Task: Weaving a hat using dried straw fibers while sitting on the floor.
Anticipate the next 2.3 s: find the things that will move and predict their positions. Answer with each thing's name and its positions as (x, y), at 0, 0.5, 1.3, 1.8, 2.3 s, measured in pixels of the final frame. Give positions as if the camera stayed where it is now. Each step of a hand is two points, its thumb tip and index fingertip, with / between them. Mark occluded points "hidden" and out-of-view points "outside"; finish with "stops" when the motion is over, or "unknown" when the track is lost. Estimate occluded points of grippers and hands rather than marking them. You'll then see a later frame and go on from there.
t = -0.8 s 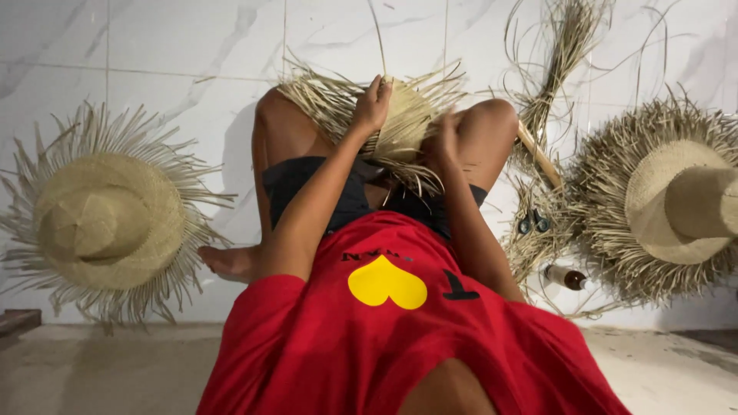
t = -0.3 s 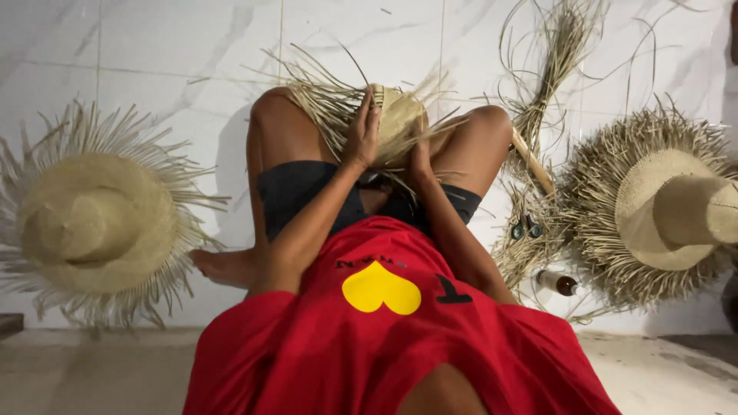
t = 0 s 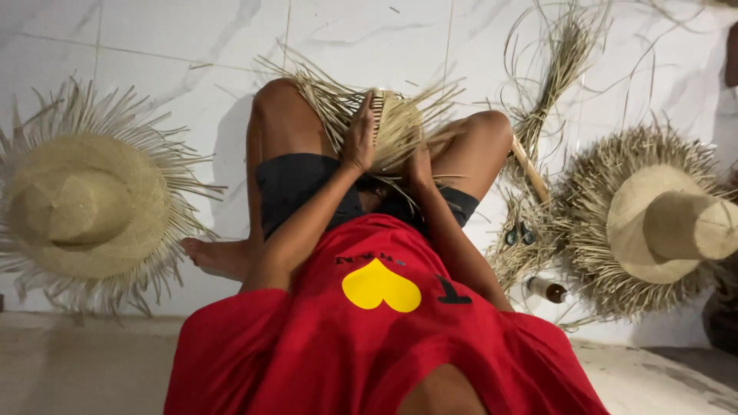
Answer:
left hand: (374, 113)/(373, 91) (391, 115)/(388, 113) (381, 113)/(382, 99) (377, 117)/(376, 111) (376, 119)/(377, 113)
right hand: (413, 146)/(416, 132) (402, 115)/(399, 117) (402, 78)/(397, 76) (395, 124)/(390, 123) (390, 124)/(390, 122)

